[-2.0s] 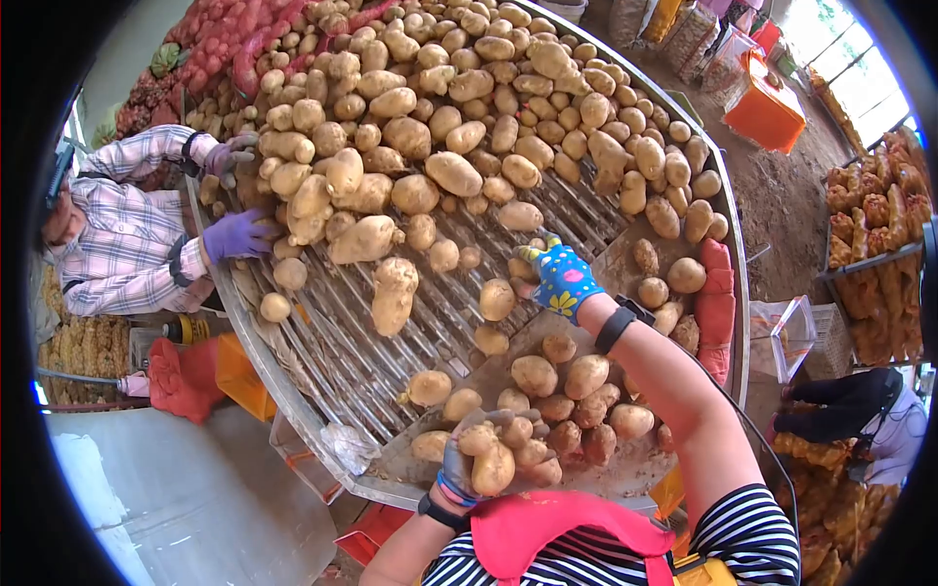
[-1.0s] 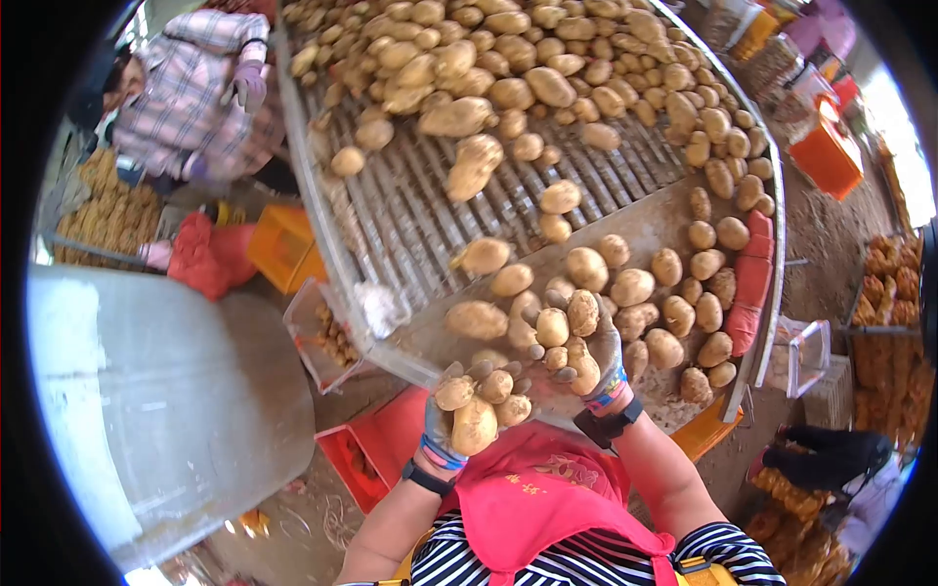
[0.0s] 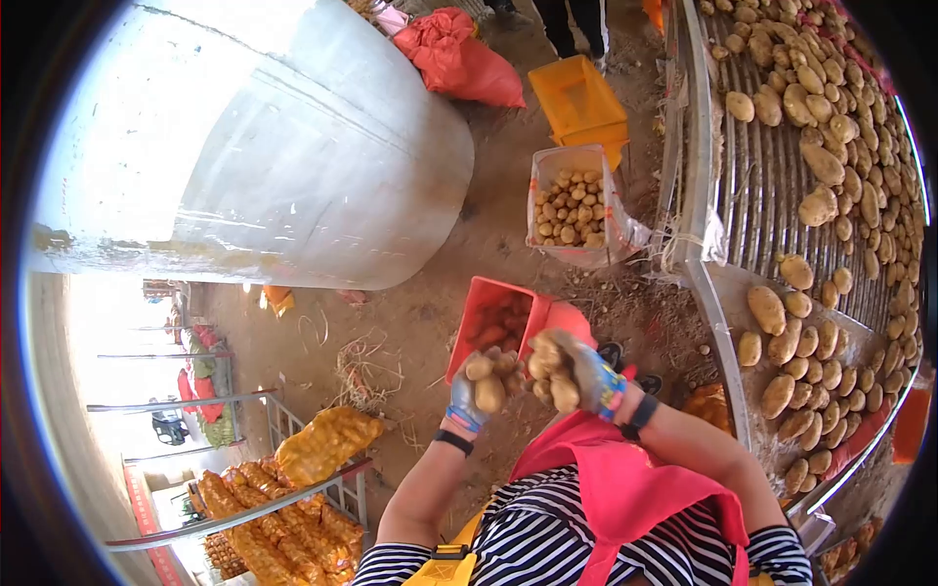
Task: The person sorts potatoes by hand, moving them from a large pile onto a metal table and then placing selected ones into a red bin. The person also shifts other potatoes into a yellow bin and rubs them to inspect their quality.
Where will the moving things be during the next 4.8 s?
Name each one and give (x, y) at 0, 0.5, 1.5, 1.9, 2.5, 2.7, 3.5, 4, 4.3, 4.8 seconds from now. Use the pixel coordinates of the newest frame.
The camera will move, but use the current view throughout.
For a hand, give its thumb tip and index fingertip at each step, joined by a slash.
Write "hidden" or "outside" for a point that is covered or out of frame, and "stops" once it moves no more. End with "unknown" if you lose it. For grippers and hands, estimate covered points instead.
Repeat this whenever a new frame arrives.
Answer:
small pale yellow potato: hidden hidden hidden hidden (781, 390) (771, 373) (738, 251) stops
left hand: (478, 352)/(495, 348) (493, 341)/(505, 343) (764, 354)/(783, 310) (753, 365)/(778, 308) (787, 318)/(787, 332) (806, 340)/(803, 356) (804, 332)/(799, 344) (787, 347)/(786, 355) (794, 339)/(794, 350) (771, 314)/(775, 330)
right hand: (554, 327)/(546, 356) (623, 371)/(623, 361) (842, 438)/(862, 433) (811, 434)/(835, 421) (821, 402)/(808, 389) (826, 390)/(808, 374) (806, 421)/(820, 394) (832, 402)/(838, 401) (839, 402)/(844, 400) (811, 385)/(810, 376)

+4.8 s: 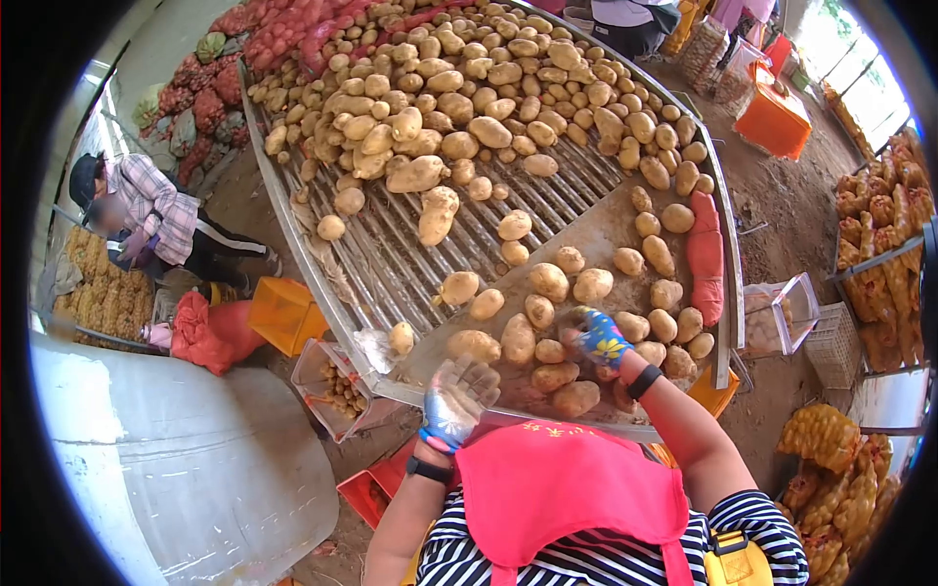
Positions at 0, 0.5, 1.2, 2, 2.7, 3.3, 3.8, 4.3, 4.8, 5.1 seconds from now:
few brown potatoes: hidden (432, 407) (453, 407) (368, 507) hidden hidden hidden hidden hidden hidden
oval potato with a knob: (459, 287) (459, 287) (459, 287) (468, 283) (424, 398) (482, 395) (480, 393) hidden hidden hidden
left hand: (441, 362)/(468, 358) (413, 373)/(423, 363) (439, 387)/(459, 372) (345, 503)/(353, 490) (420, 420)/(403, 396) (494, 401)/(477, 371) (453, 373)/(470, 375) (420, 380)/(424, 369) (441, 353)/(466, 347) (464, 333)/(500, 332)
right hand: (563, 334)/(563, 322) (551, 351)/(559, 325) (460, 343)/(463, 314) (477, 302)/(459, 269) (433, 420)/(404, 365) (476, 418)/(470, 363) (474, 415)/(469, 358) (554, 262)/(557, 240) (510, 270)/(526, 256) (491, 353)/(502, 338)

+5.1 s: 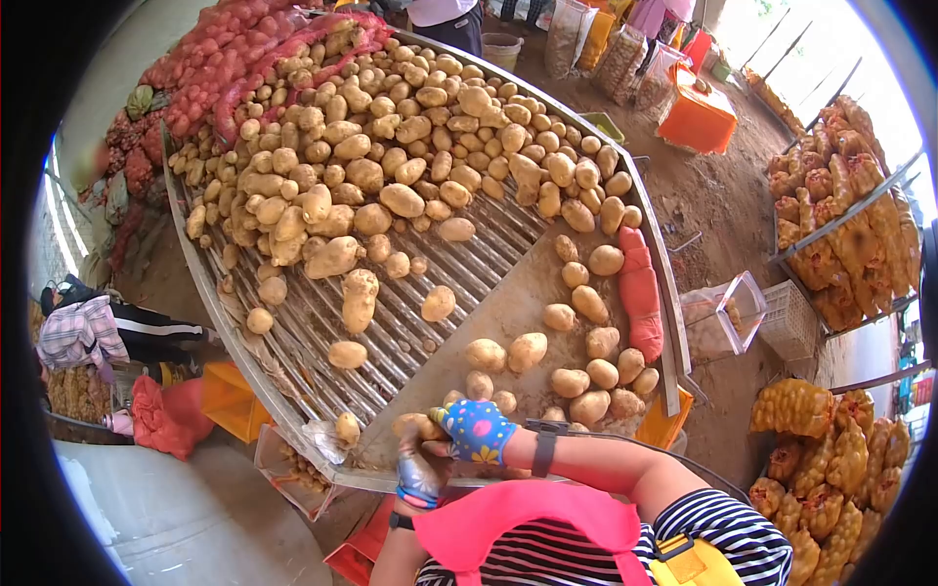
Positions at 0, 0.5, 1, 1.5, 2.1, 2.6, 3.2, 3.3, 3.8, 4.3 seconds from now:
handful of small potatoes: hidden (431, 418) (413, 445) (397, 469) (404, 414) (391, 367) (404, 376) (409, 380) (410, 373) (429, 379)
left hand: (405, 421)/(439, 414) (409, 406)/(452, 395) (403, 401)/(465, 395) (378, 438)/(392, 433) (387, 387)/(412, 379) (370, 345)/(393, 330) (371, 368)/(391, 347) (373, 374)/(398, 353) (378, 346)/(413, 337) (400, 360)/(423, 348)
right hand: (433, 444)/(441, 425) (505, 363)/(467, 377) (443, 433)/(426, 403) (418, 275)/(425, 258) (415, 242)/(421, 212) (428, 249)/(430, 227) (395, 239)/(397, 236) (396, 233)/(399, 227) (394, 288)/(393, 274) (453, 203)/(451, 180)

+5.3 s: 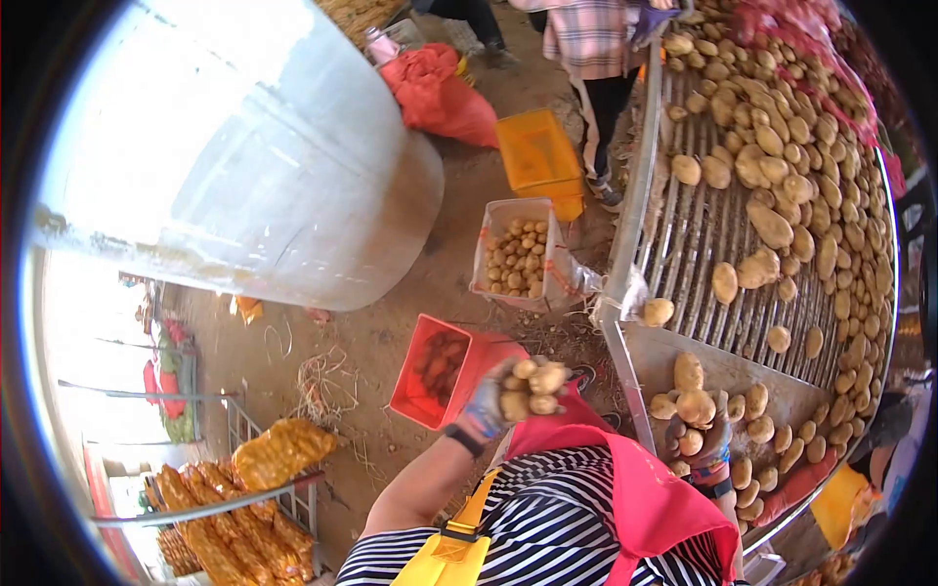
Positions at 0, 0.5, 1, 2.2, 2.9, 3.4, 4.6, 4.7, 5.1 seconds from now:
small pale yellow potato: (657, 311) (657, 311) (657, 311) (657, 311) (675, 363) (738, 439) hidden hidden hidden
large pale oval potato: (695, 407) (600, 370) (650, 418) hidden hidden hidden hidden hidden hidden
handful of smooth round potatoes: (690, 441) (604, 413) (636, 453) (654, 438) (707, 472) (745, 485) (726, 544) (730, 539) (739, 522)
left hand: (516, 356)/(548, 364) (501, 374)/(492, 337) (656, 419)/(672, 392) (438, 370)/(424, 359) (689, 347)/(696, 351) (754, 424)/(755, 420) (727, 401)/(734, 374) (721, 406)/(728, 379) (727, 431)/(742, 402)
right hand: (724, 389)/(676, 402) (625, 344)/(579, 378) (668, 394)/(628, 394) (659, 414)/(647, 408) (705, 467)/(720, 451) (764, 480)/(758, 463) (741, 555)/(748, 531) (746, 547)/(751, 524) (759, 526)/(759, 503)

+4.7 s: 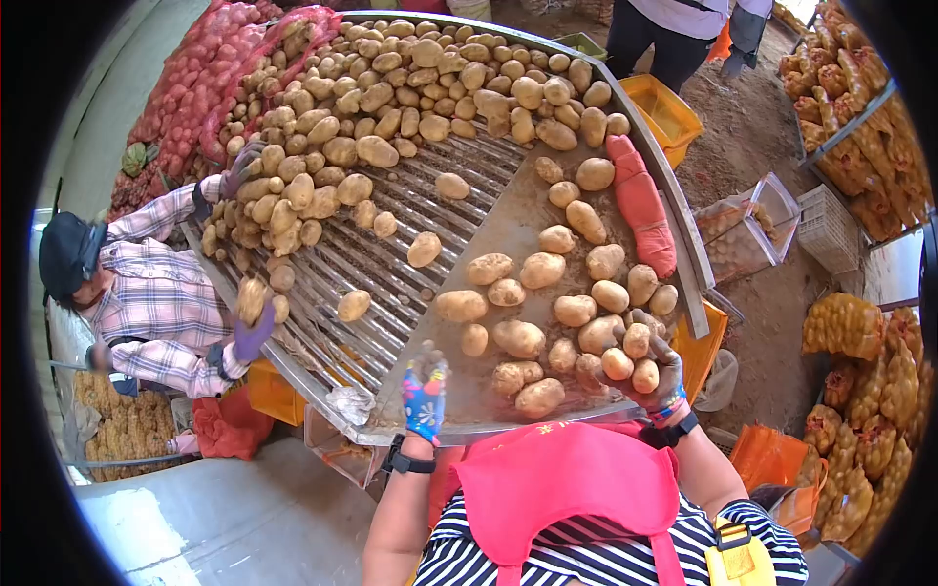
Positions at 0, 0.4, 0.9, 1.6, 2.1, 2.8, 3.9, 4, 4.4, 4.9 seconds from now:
handful of smooth round potatoes: (633, 359) (598, 358) (582, 358) (593, 365) (562, 391) (724, 295) hidden hidden hidden hidden
round brown potato: hidden hidden hidden hidden hidden hidden (558, 180) (558, 180) (558, 180) (571, 215)
left hand: (443, 363)/(427, 342) (492, 342)/(468, 316) (525, 369)/(507, 316) (372, 413)/(414, 381) (499, 361)/(535, 355) (419, 394)/(409, 389) (439, 406)/(433, 402) (438, 408)/(430, 397) (471, 409)/(429, 381) (449, 406)/(420, 384)
right hand: (658, 333)/(631, 317) (629, 317)/(586, 322) (622, 307)/(571, 317) (637, 319)/(575, 323) (578, 353)/(542, 366) (751, 271)/(725, 263) (528, 214)/(537, 190) (524, 250)/(530, 221) (448, 407)/(447, 380) (557, 215)/(560, 188)

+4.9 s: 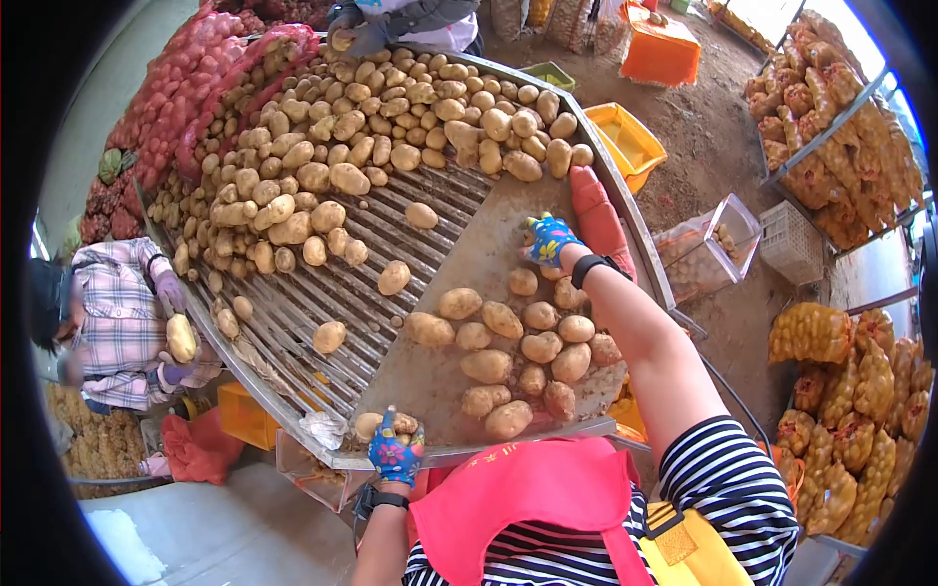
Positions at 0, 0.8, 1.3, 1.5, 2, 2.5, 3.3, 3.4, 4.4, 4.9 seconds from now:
round brown potato: (536, 246) (604, 356) (633, 369) (624, 369) hidden hidden hidden hidden hidden hidden
rough brown potato: hidden hidden hidden hidden (562, 327) (582, 325) (683, 398) (664, 403) hidden hidden
right hand: (523, 245)/(526, 219) (620, 330)/(599, 326) (642, 342)/(626, 338) (621, 345)/(610, 339) (561, 337)/(546, 319) (589, 304)/(567, 316) (697, 374)/(682, 383) (673, 379)/(659, 391) (565, 343)/(563, 314) (575, 422)/(571, 388)

